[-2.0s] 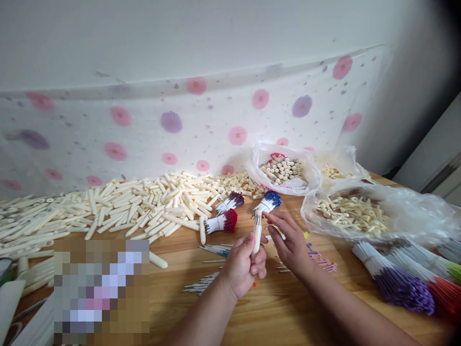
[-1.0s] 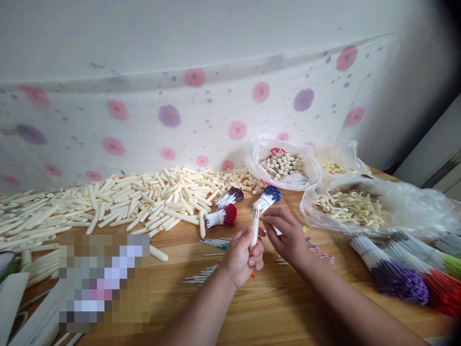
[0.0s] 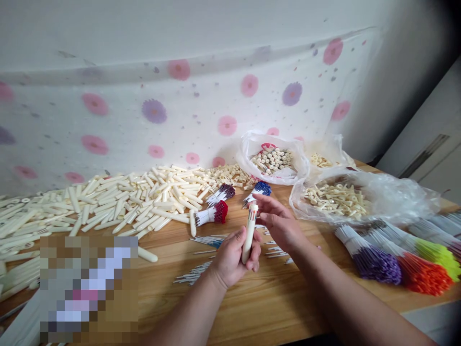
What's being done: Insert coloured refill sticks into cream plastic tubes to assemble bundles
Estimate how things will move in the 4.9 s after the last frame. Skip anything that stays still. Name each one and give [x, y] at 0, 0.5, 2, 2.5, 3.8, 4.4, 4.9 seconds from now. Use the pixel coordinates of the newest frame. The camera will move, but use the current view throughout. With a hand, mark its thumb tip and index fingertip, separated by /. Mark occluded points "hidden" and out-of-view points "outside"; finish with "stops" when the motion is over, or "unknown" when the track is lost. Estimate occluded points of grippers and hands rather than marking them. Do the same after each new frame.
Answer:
cream plastic pen barrel: hidden hidden hidden hidden [164, 206] [227, 224] [230, 235]
cream slotted pen top: hidden hidden hidden hidden [243, 184] [240, 218] [241, 228]
left hand: [245, 225]/[260, 241] [248, 226]/[261, 239] [259, 247]/[262, 247] [269, 255]/[272, 261] [168, 208]/[170, 207] [234, 229]/[237, 215] [235, 235]/[239, 230]
right hand: [259, 216]/[254, 200] [263, 208]/[261, 207] [279, 146]/[281, 143] [276, 184]/[272, 184] [237, 198]/[241, 197] [245, 211]/[242, 217] [240, 221]/[242, 227]

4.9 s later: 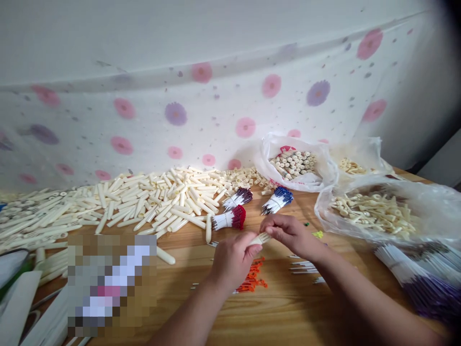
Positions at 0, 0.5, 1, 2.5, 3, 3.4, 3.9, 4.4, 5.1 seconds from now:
cream plastic pen barrel: [251, 243] [265, 259] [268, 262] [245, 242] [258, 248] [264, 253] [272, 260] [263, 254] [245, 234]
cream slotted pen top: [264, 236] [281, 257] [283, 260] [252, 238] [264, 246] [271, 251] [280, 258] [270, 247] [250, 229]
left hand: [257, 243]/[260, 238] [271, 262]/[272, 262] [274, 265]/[274, 267] [252, 244]/[255, 241] [264, 254]/[259, 253] [279, 269]/[271, 265] [281, 269]/[273, 265] [275, 254]/[272, 260] [248, 232]/[248, 237]
right hand: [265, 230]/[266, 236] [274, 221]/[257, 216] [275, 224]/[256, 218] [257, 244]/[247, 232] [266, 243]/[268, 243] [283, 265]/[287, 259] [284, 258]/[287, 254] [271, 237]/[273, 238] [252, 223]/[254, 222]

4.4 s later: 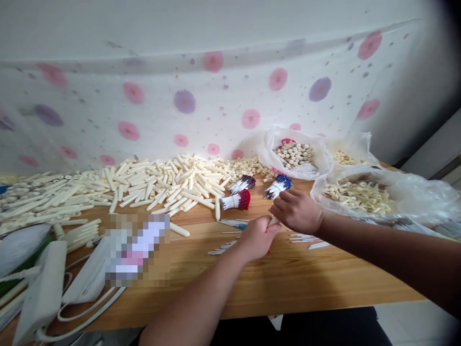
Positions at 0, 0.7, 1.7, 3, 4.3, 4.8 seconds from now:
cream plastic pen barrel: [269, 226] [253, 211] [243, 207] hidden [247, 216] [250, 218]
cream slotted pen top: [274, 220] [257, 207] [249, 197] hidden [252, 216] [257, 221]
dark-tipped refill stick: hidden hidden hidden [266, 205] [295, 195] [282, 213]
left hand: [280, 225]/[276, 231] [255, 209]/[254, 214] [247, 204]/[248, 206] unknown
right hand: [276, 212]/[277, 214] [258, 203]/[260, 203] [248, 182]/[248, 183] [274, 194]/[270, 198] [316, 195]/[313, 192] [295, 218]/[289, 216]

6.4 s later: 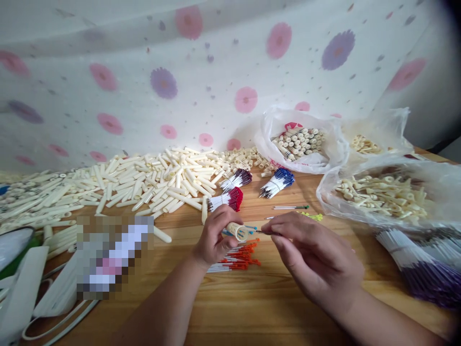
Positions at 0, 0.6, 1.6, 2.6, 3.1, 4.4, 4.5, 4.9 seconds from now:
cream plastic pen barrel: [232, 229] [232, 224] [224, 209] [214, 203] [225, 218] [232, 234] [231, 233] [232, 225]
cream slotted pen top: [241, 233] [245, 227] [236, 205] [222, 198] [230, 207] [239, 242] [239, 239] [243, 228]
red-tipped refill stick: hidden hidden hidden hidden [233, 232] [250, 246] [251, 243] [248, 234]
left hand: [237, 246]/[242, 229] [244, 238]/[242, 220] [235, 214]/[229, 207] [218, 205]/[218, 202] [242, 220]/[240, 224] [250, 231]/[246, 237] [249, 231]/[245, 237] [248, 242]/[246, 221]
right hand: [275, 240]/[268, 237] [264, 234]/[252, 230] [260, 211]/[253, 210] [254, 183]/[253, 185] [246, 219]/[240, 209] [269, 261]/[254, 266] [270, 254]/[253, 260] [262, 239]/[246, 236]

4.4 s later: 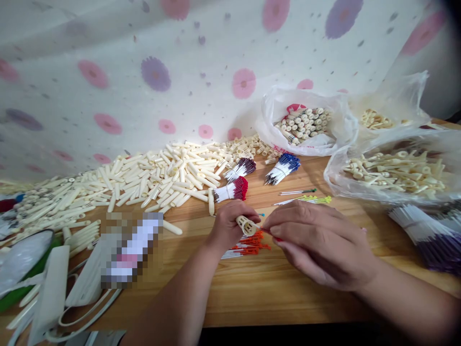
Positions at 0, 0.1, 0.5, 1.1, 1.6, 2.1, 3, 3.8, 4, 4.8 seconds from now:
cream plastic pen barrel: [241, 221] [240, 220] [240, 212] [244, 210] [242, 206] [226, 197] [235, 206] [234, 211] [235, 214] [240, 214]
cream slotted pen top: [248, 228] [248, 226] [251, 215] [256, 211] [253, 205] [235, 191] [240, 197] [236, 208] [239, 212] [250, 219]
red-tipped refill stick: [261, 229] [261, 226] [257, 218] hidden hidden hidden hidden hidden hidden hidden
teal-tipped refill stick: hidden hidden hidden hidden hidden hidden [251, 202] [259, 209] [295, 217] [265, 225]
left hand: [258, 217]/[255, 223] [258, 217]/[254, 223] [257, 227]/[253, 208] [254, 217]/[253, 204] [253, 212]/[248, 200] [233, 200]/[232, 197] [250, 207]/[248, 212] [254, 209]/[253, 213] [251, 208]/[250, 212] [251, 211]/[252, 214]
right hand: [281, 242]/[266, 248] [282, 235]/[264, 241] [272, 222]/[255, 221] [267, 211]/[265, 213] [265, 208]/[259, 210] [260, 211]/[263, 215] [259, 205]/[250, 197] [273, 205]/[272, 207] [319, 221]/[318, 215] [275, 231]/[264, 232]

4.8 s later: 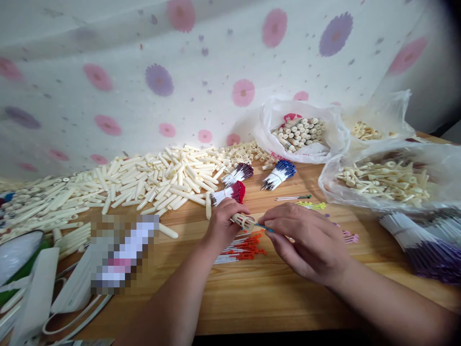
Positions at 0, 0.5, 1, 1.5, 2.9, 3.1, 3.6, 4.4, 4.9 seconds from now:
cream plastic pen barrel: [237, 218] [240, 214] [239, 208] [238, 206] [231, 213] [233, 211] [230, 210] [230, 214] [226, 223]
cream slotted pen top: [247, 223] [252, 216] [251, 208] [250, 205] [244, 211] [244, 207] [234, 203] [242, 214] [239, 225]
teal-tipped refill stick: [261, 228] [257, 217] hidden hidden hidden hidden hidden hidden hidden
left hand: [248, 216]/[249, 218] [247, 217]/[250, 208] [248, 212]/[245, 204] [247, 211]/[242, 200] [242, 217]/[240, 218] [244, 216]/[243, 215] [246, 217]/[243, 220] [233, 218]/[232, 222] [226, 232]/[223, 234]
right hand: [271, 234]/[260, 235] [267, 215]/[260, 214] [261, 209]/[257, 211] [259, 208]/[254, 208] [255, 210]/[253, 214] [255, 209]/[252, 211] [253, 212]/[249, 210] [262, 227]/[262, 233] [249, 229]/[250, 232]

